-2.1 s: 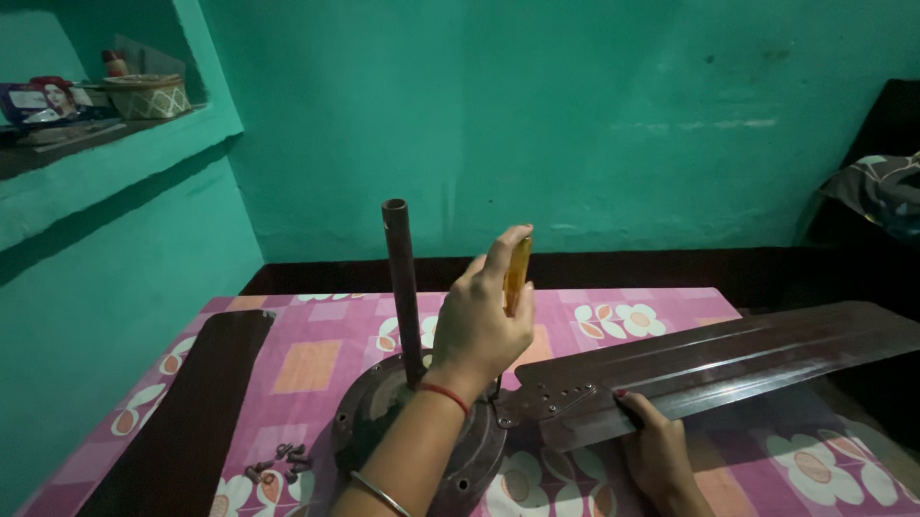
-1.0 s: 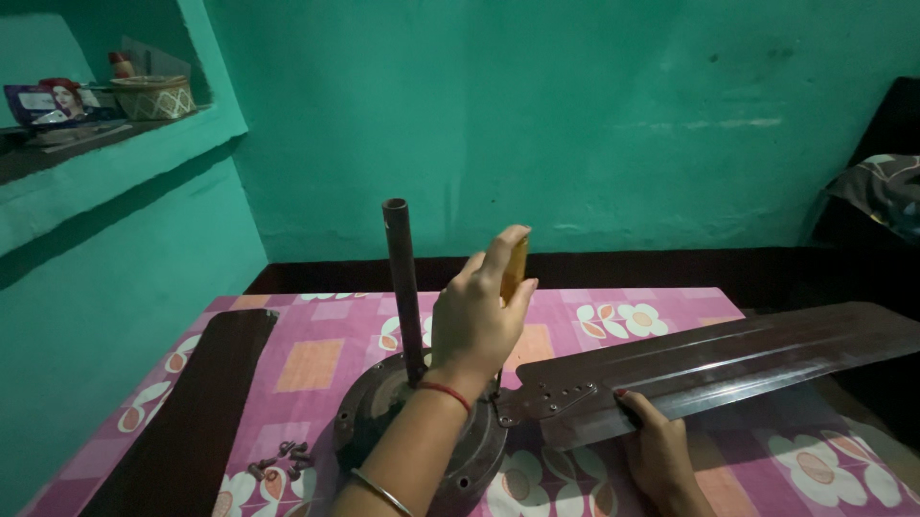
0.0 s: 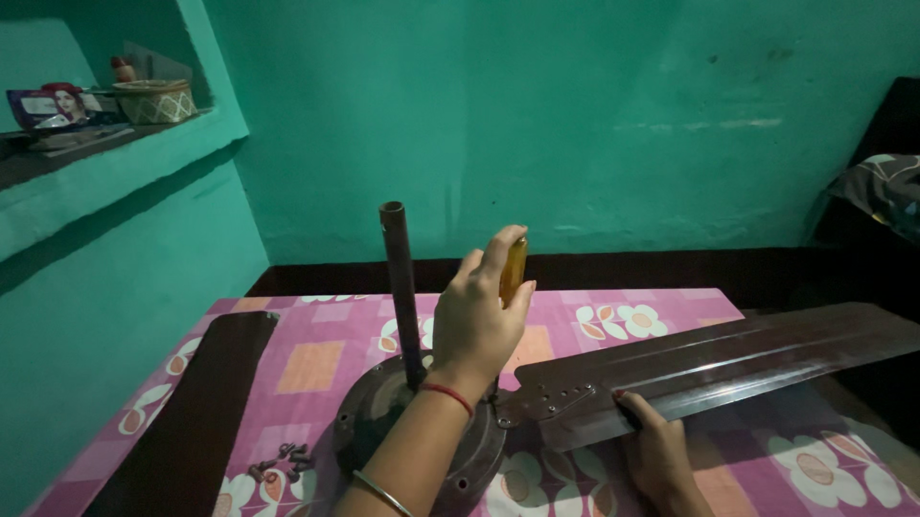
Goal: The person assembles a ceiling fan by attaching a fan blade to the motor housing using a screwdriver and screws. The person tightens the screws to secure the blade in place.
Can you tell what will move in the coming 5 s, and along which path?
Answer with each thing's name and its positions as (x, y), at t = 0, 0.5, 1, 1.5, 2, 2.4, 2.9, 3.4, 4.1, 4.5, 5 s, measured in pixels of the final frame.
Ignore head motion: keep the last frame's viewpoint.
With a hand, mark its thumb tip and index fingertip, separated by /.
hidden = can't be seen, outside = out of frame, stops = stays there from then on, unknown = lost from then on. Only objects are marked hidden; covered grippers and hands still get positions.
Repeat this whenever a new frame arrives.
left hand: (530, 286)/(517, 229) (529, 278)/(520, 222) (531, 282)/(518, 229) (523, 279)/(514, 225) (530, 284)/(513, 226) (532, 289)/(519, 232) (514, 283)/(499, 219) (524, 284)/(512, 229) (528, 292)/(517, 224) (519, 289)/(505, 224) (507, 299)/(493, 227)
right hand: (626, 408)/(620, 396) (620, 419)/(613, 396) (619, 419)/(614, 394) (622, 421)/(614, 396) (623, 396)/(618, 391) (623, 393)/(617, 391) (620, 424)/(610, 400) stops

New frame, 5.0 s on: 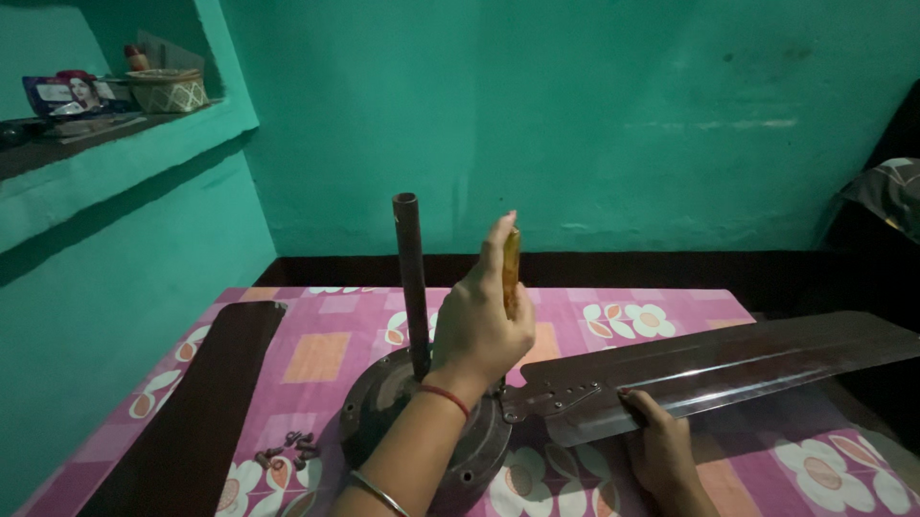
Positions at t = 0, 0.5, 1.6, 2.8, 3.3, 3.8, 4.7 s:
yellow-handled screwdriver: (510, 292) (511, 288) (508, 288) hidden hidden hidden outside
brown metal fan blade: (723, 368) (722, 370) (721, 371) (708, 384) (719, 386) (728, 391) (708, 387)
left hand: (518, 295)/(506, 223) (534, 280)/(519, 218) (528, 282)/(509, 216) (590, 425)/(588, 427) (516, 383)/(520, 375) (547, 392)/(545, 397) (425, 373)/(433, 357)
right hand: (626, 423)/(619, 398) (628, 420)/(622, 396) (633, 429)/(624, 399) (640, 400)/(633, 398) (663, 410)/(745, 409) (577, 414)/(579, 368) (549, 412)/(544, 381)

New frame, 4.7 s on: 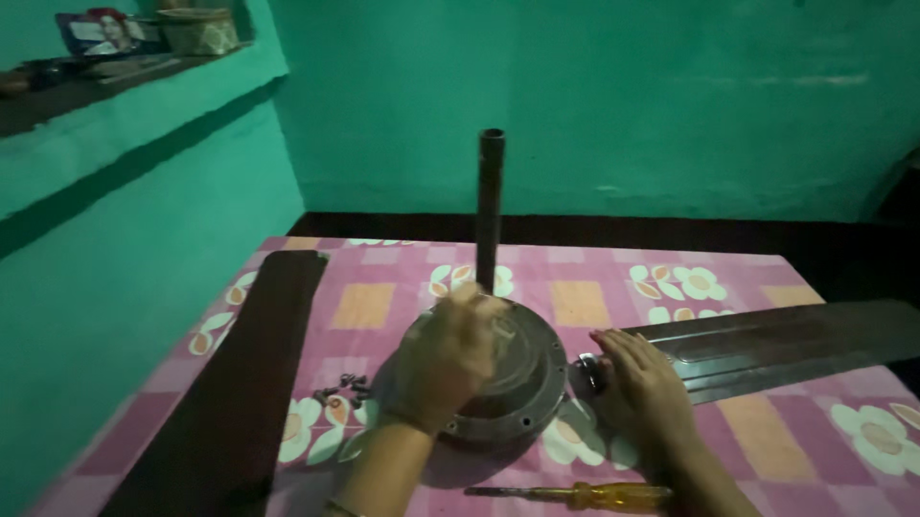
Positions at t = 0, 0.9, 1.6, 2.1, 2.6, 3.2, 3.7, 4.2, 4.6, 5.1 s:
brown metal fan blade: (762, 349) (707, 362) (707, 362) (707, 362) (707, 362) (785, 365) (780, 367) (798, 383) (759, 382) (604, 316)
fan motor housing with downrod: (496, 362) (494, 354) (496, 364) (496, 362) (487, 357) (451, 387) stops
left hand: (487, 317)/(496, 302) (314, 348)/(310, 346) (333, 355)/(335, 349) (341, 351)/(334, 352) (371, 337)/(337, 317) (644, 291)/(625, 282) (687, 348)/(669, 342) (728, 353)/(672, 353) (735, 362)/(703, 376) (583, 299)/(558, 327)
right hand: (602, 364)/(598, 333) (374, 342)/(364, 322) (379, 355)/(374, 338) (386, 337)/(392, 320) (404, 395)/(397, 360) (751, 385)/(823, 373) (762, 388)/(830, 369) (777, 375)/(850, 360) (800, 368)/(857, 362) (722, 329)/(674, 330)

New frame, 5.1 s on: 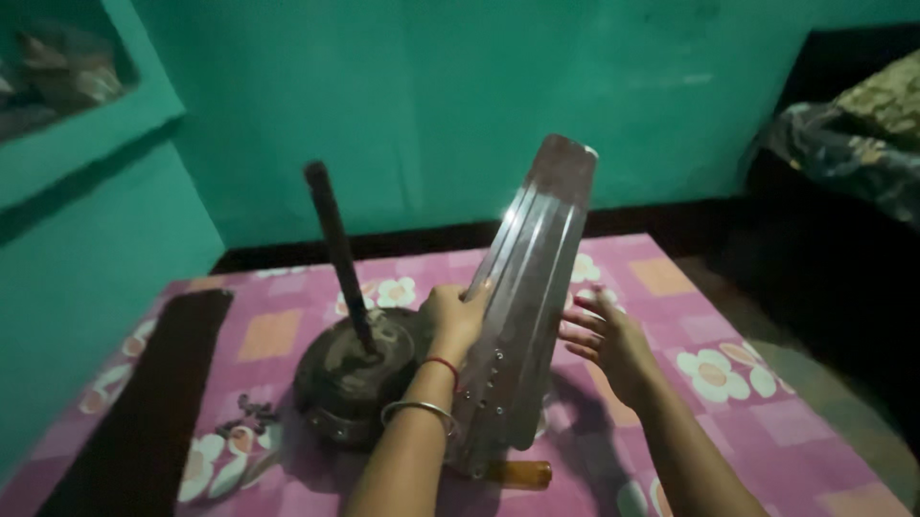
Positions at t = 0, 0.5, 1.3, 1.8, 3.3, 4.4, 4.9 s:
brown metal fan blade: (523, 297) (329, 235) (177, 248) (223, 345) (221, 376) stops
fan motor housing with downrod: (368, 372) (368, 372) (368, 372) (368, 372) (430, 336) stops
left hand: (493, 281)/(478, 307) (250, 223)/(240, 287) (84, 226)/(76, 269) (170, 350)/(165, 374) (363, 340)/(356, 327) (381, 341)/(374, 336) (355, 344)/(352, 337)
right hand: (601, 292)/(575, 300) (357, 226)/(380, 195) (209, 237)/(238, 214) (253, 347)/(259, 338) (488, 317)/(493, 310) (489, 322)/(482, 343) (492, 319)/(486, 339)

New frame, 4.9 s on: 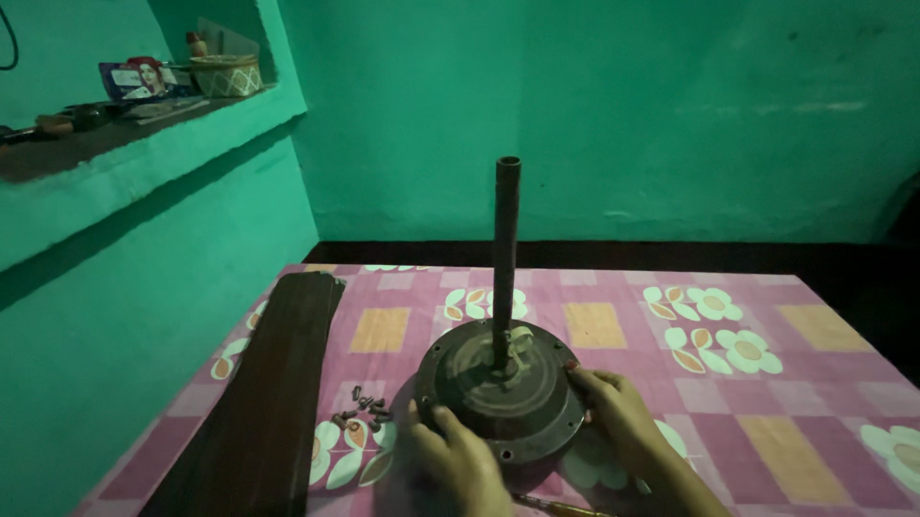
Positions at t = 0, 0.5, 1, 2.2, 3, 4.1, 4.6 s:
yellow-handled screwdriver: (568, 510) (568, 510) (568, 510) (568, 510) (568, 510) outside (511, 354)
left hand: (415, 384)/(410, 374) (414, 389)/(409, 378) (419, 388)/(413, 375) (425, 402)/(419, 385) (438, 397)/(430, 381) (626, 459)/(619, 421) (517, 368)/(495, 302)
right hand: (573, 366)/(561, 387) (581, 371)/(567, 385) (581, 372)/(563, 388) (579, 372)/(573, 406) (576, 374)/(569, 393) (603, 381)/(580, 393) (545, 416)/(560, 364)

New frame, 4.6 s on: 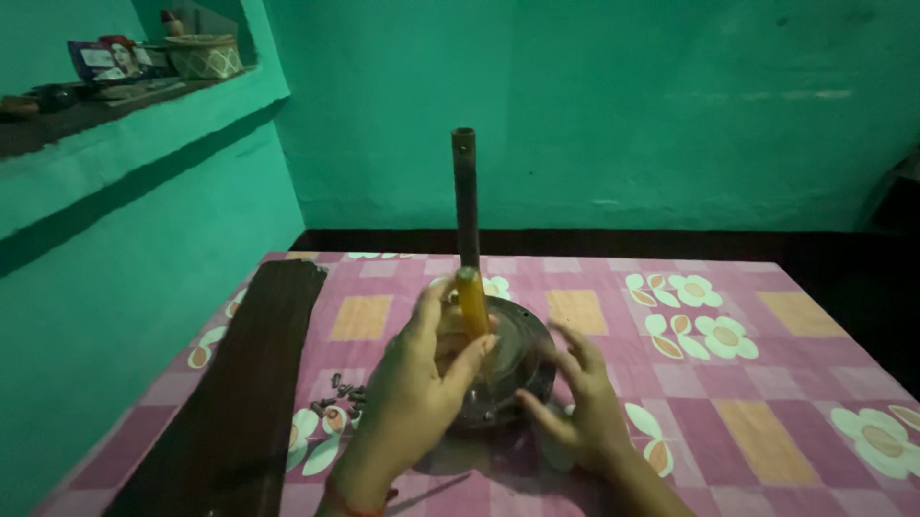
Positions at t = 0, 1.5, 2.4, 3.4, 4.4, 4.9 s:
yellow-handled screwdriver: (476, 325) (480, 297) (491, 290) (487, 290) (482, 294) (483, 302)
fan motor housing with downrod: (500, 362) (499, 343) (508, 346) (506, 345) (510, 344) (521, 345)
left hand: (493, 346)/(473, 281) (492, 305)/(474, 225) (509, 298)/(490, 218) (515, 293)/(484, 226) (507, 289)/(481, 219) (511, 297)/(485, 221)
right hand: (525, 396)/(540, 345) (498, 430)/(498, 410) (499, 427)/(493, 409) (487, 422)/(499, 412) (494, 429)/(494, 410) (493, 425)/(493, 407)

